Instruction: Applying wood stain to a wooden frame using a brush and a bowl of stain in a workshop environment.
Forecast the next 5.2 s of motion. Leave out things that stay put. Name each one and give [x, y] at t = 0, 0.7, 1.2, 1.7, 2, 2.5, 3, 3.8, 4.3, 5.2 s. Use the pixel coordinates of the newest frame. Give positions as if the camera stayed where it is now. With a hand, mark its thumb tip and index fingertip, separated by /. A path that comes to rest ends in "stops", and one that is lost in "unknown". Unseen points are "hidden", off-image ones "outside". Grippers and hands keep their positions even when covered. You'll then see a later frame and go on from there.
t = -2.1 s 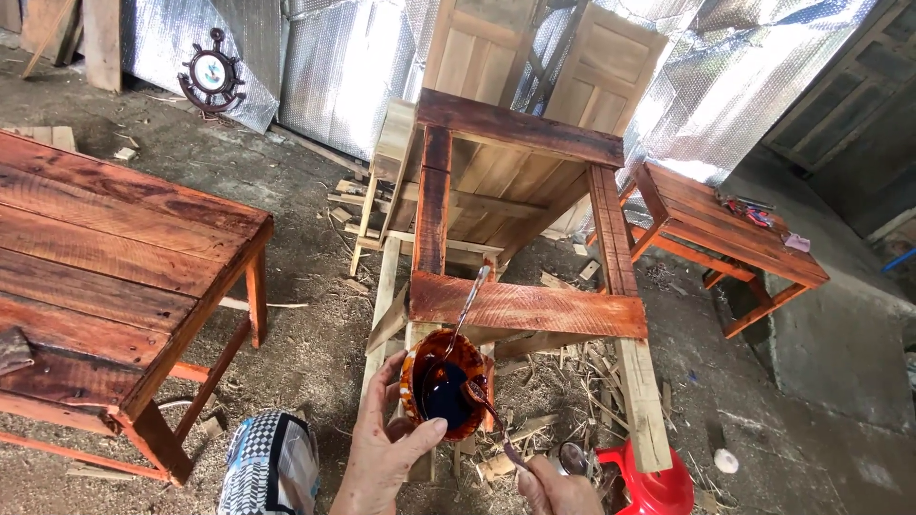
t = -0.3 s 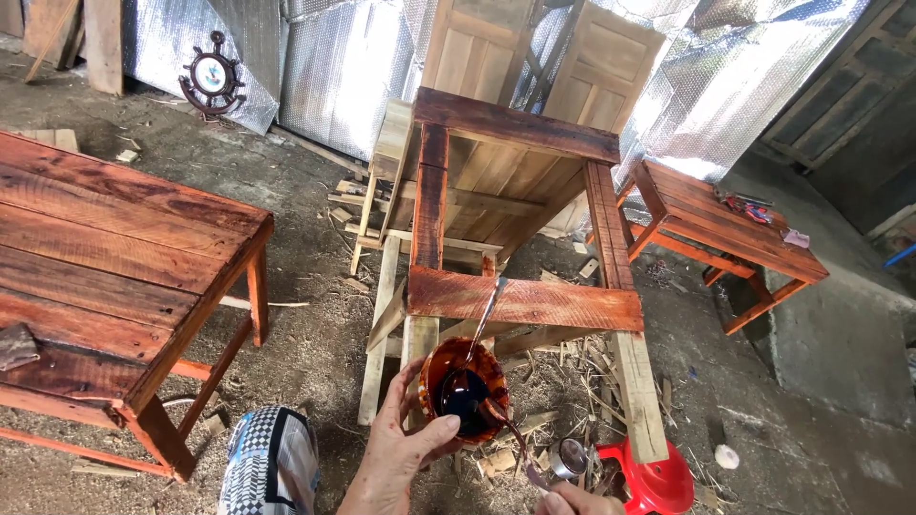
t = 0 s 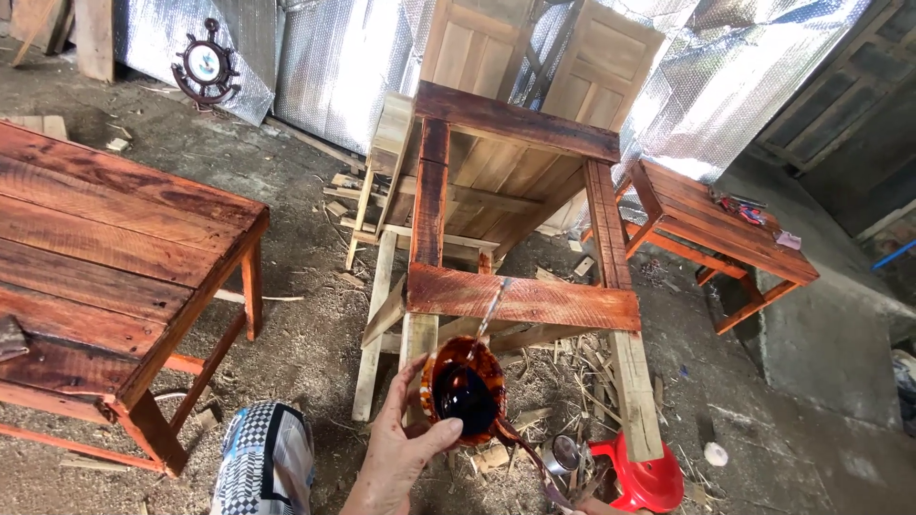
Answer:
orange-stained bowl with a metal spoon in it: [462, 391] [435, 378] [411, 372] [418, 373] [414, 371] [407, 369] [407, 367] [398, 363] [390, 355] [377, 358]
small thin-handled stain brush: [530, 445] [561, 443] [586, 350] [559, 350] [563, 350] [539, 340] [581, 333] [585, 341] [503, 346] [476, 336]
left hand: [460, 424]/[426, 357] [428, 411]/[391, 354] [402, 397]/[364, 346] [408, 398]/[374, 348] [405, 398]/[370, 347] [398, 402]/[363, 347] [397, 401]/[361, 347] [386, 398]/[352, 342] [379, 386]/[344, 337] [364, 385]/[328, 339]

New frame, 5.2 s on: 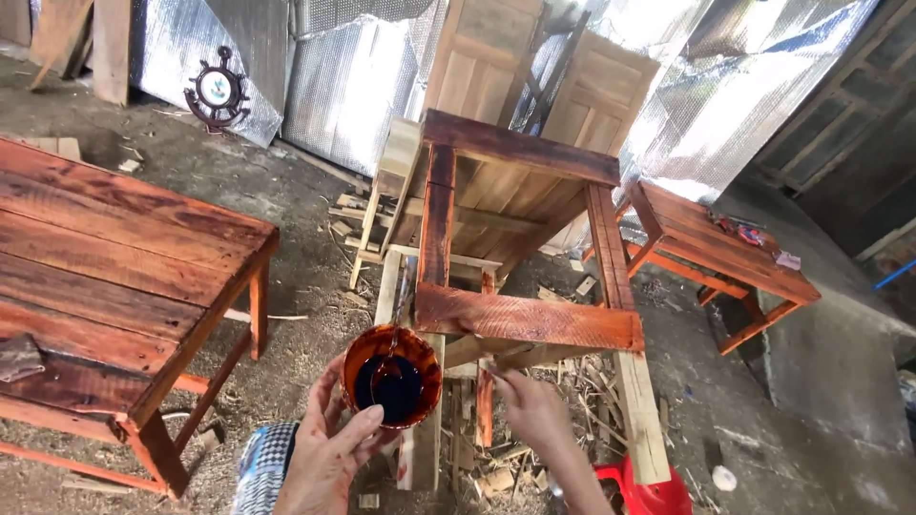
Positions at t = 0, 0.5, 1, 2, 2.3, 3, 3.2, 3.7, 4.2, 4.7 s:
orange-stained bowl with a metal spoon in it: [392, 378] [388, 375] [373, 376] [383, 376] [394, 377] [376, 377] [384, 378] [380, 379] [372, 381] [377, 386]
small thin-handled stain brush: [485, 356] [459, 354] [491, 354] [626, 352] [540, 357] [545, 333] [485, 350] [460, 359] [566, 369] [538, 365]
left hand: [380, 404]/[344, 358] [377, 408]/[337, 363] [361, 408]/[325, 357] [370, 407]/[333, 362] [379, 409]/[347, 362] [363, 406]/[329, 359] [371, 409]/[336, 359] [368, 410]/[333, 360] [358, 413]/[327, 365] [362, 416]/[331, 367]
right hand: [503, 390]/[500, 406] [472, 389]/[470, 398] [497, 387]/[496, 400] [613, 376]/[599, 395] [545, 396]/[542, 406] [538, 374]/[535, 383] [492, 400]/[490, 395] [479, 412]/[474, 408] [571, 407]/[566, 423] [572, 427]/[558, 424]

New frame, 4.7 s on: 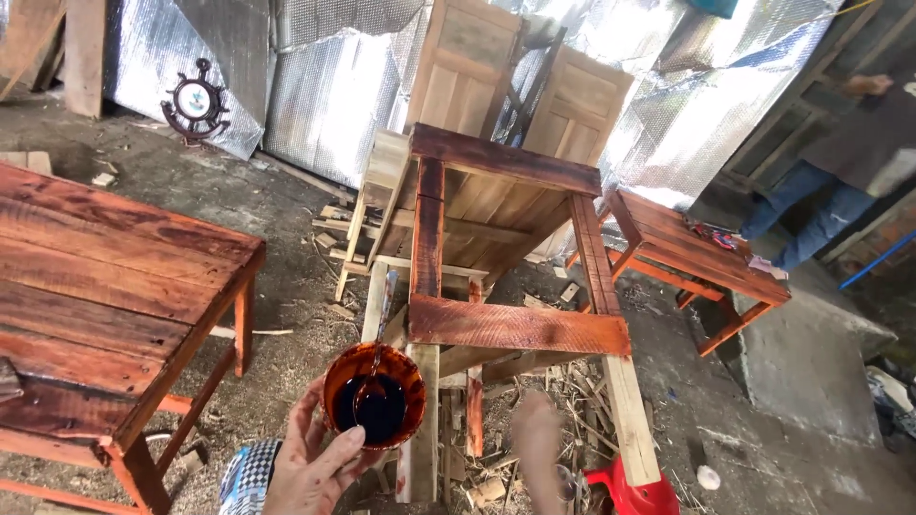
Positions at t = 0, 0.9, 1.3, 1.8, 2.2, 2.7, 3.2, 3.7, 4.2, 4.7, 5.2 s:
orange-stained bowl with a metal spoon in it: [374, 396] [385, 392] [375, 392] [375, 389] [372, 395] [380, 395] [378, 393] [366, 390] [360, 386] [347, 382] [373, 395]
small thin-handled stain brush: [530, 369] [470, 363] [487, 331] [529, 349] [512, 359] [516, 356] [510, 373] [473, 362] [468, 351] [447, 351] [475, 403]
left hand: [360, 427]/[327, 378] [373, 426]/[335, 377] [366, 425]/[328, 375] [364, 421]/[326, 374] [361, 426]/[324, 377] [369, 428]/[334, 378] [367, 425]/[331, 378] [354, 415]/[319, 374] [350, 418]/[310, 374] [335, 419]/[291, 376] [366, 433]/[322, 375]
right hand: [565, 430]/[551, 426] [483, 385]/[479, 435] [497, 357]/[491, 379] [549, 382]/[543, 372] [520, 410]/[529, 403] [541, 392]/[542, 408] [524, 420]/[529, 433] [489, 396]/[493, 414] [488, 385]/[488, 401] [470, 391]/[468, 399] [499, 445]/[495, 474]

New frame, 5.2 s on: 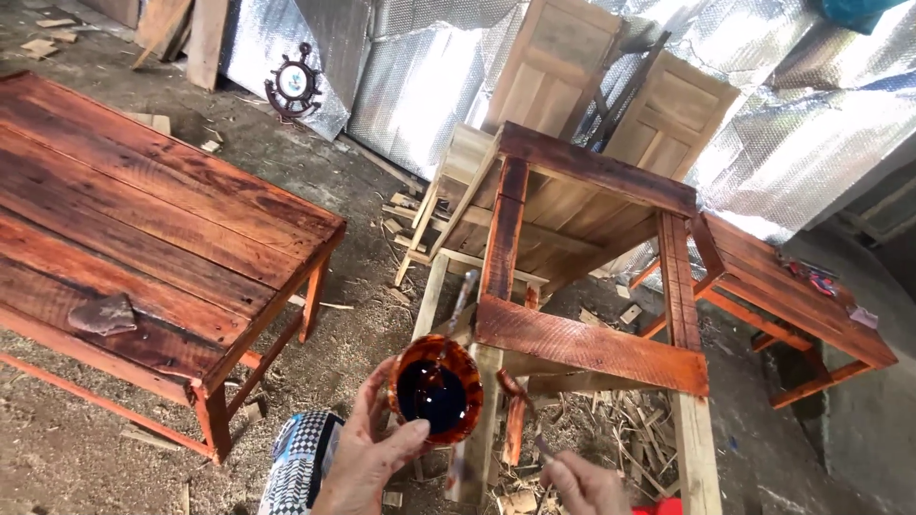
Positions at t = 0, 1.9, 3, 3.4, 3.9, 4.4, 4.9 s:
orange-stained bowl with a metal spoon in it: [435, 391] [421, 390] [392, 377] [393, 372] [391, 370] [385, 366] [371, 363]
small thin-handled stain brush: [531, 418] [521, 471] [592, 374] [503, 355] [498, 372] [532, 378] [526, 380]
left hand: [426, 427]/[389, 361] [415, 434]/[379, 366] [384, 411]/[345, 353] [384, 406]/[346, 351] [382, 405]/[343, 349] [375, 402]/[336, 346] [361, 397]/[322, 346]
right hand: [552, 467]/[542, 495] [558, 501]/outside [571, 420]/[555, 431] [529, 400]/[520, 419] [514, 404]/[514, 421] [534, 419]/[532, 434] [544, 412]/[547, 412]

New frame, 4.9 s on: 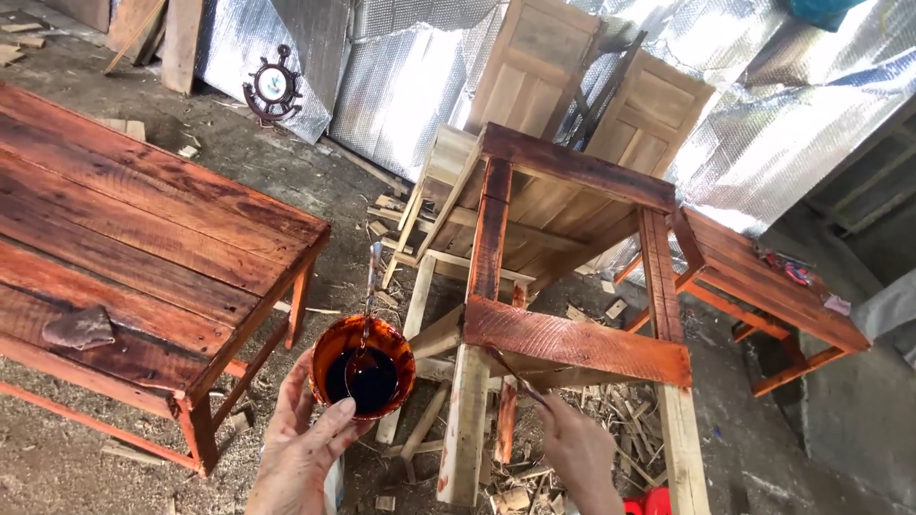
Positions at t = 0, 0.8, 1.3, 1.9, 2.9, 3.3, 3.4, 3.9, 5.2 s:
orange-stained bowl with a metal spoon in it: [362, 368] [380, 369] [398, 373] [414, 382] [428, 380] [395, 374] [371, 371] [240, 326] [202, 293]
small thin-handled stain brush: [517, 378] [608, 356] [601, 358] [638, 369] [658, 390] [663, 401] [660, 399] [558, 396] [553, 364]
left hand: [353, 402]/[312, 352] [368, 405]/[330, 353] [386, 405]/[351, 355] [401, 411]/[369, 361] [411, 414]/[383, 365] [376, 410]/[351, 362] [353, 407]/[324, 362] [232, 353]/[205, 313] [411, 409]/[415, 430]
right hand: [535, 408]/[538, 408] [607, 394]/[598, 420] [615, 392]/[611, 417] [629, 396]/[624, 428] [644, 419]/[628, 436] [642, 427]/[630, 445] [629, 422]/[623, 430] [558, 439]/[546, 457] [557, 401]/[547, 410]

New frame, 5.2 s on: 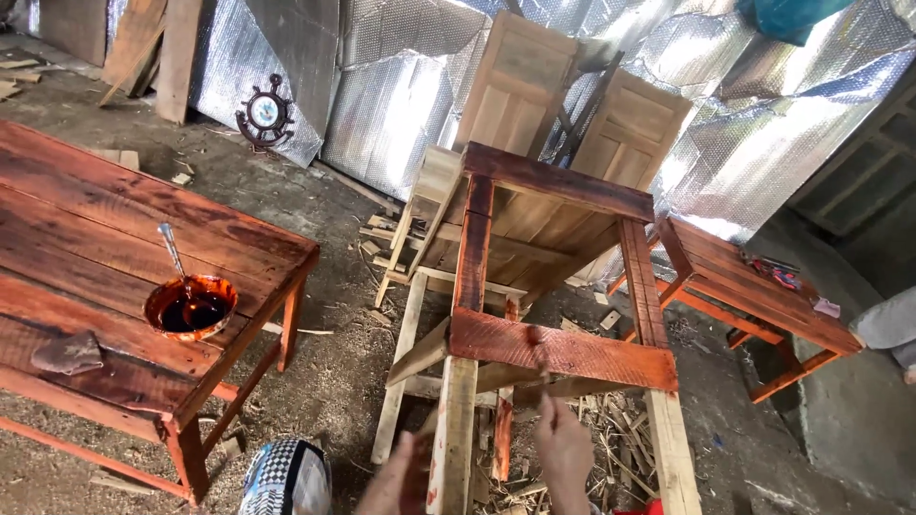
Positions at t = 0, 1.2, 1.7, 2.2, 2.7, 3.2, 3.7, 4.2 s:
small thin-handled stain brush: [542, 368] [645, 402] [661, 413] [513, 439] [506, 390] [593, 390] [548, 378] [496, 372]
left hand: [403, 418]/[409, 440] [426, 437]/[471, 450] [429, 436]/[482, 460] [427, 435]/[482, 469] [426, 432]/[478, 466] [424, 426]/[481, 453] [420, 423]/[470, 446] [420, 425]/[469, 448]
right hand: [547, 404]/[539, 415] [641, 428]/[639, 431] [645, 428]/[636, 447] [538, 469]/[535, 467] [537, 418]/[536, 402] [579, 410]/[573, 402] [527, 386]/[529, 375] [521, 384]/[506, 384]

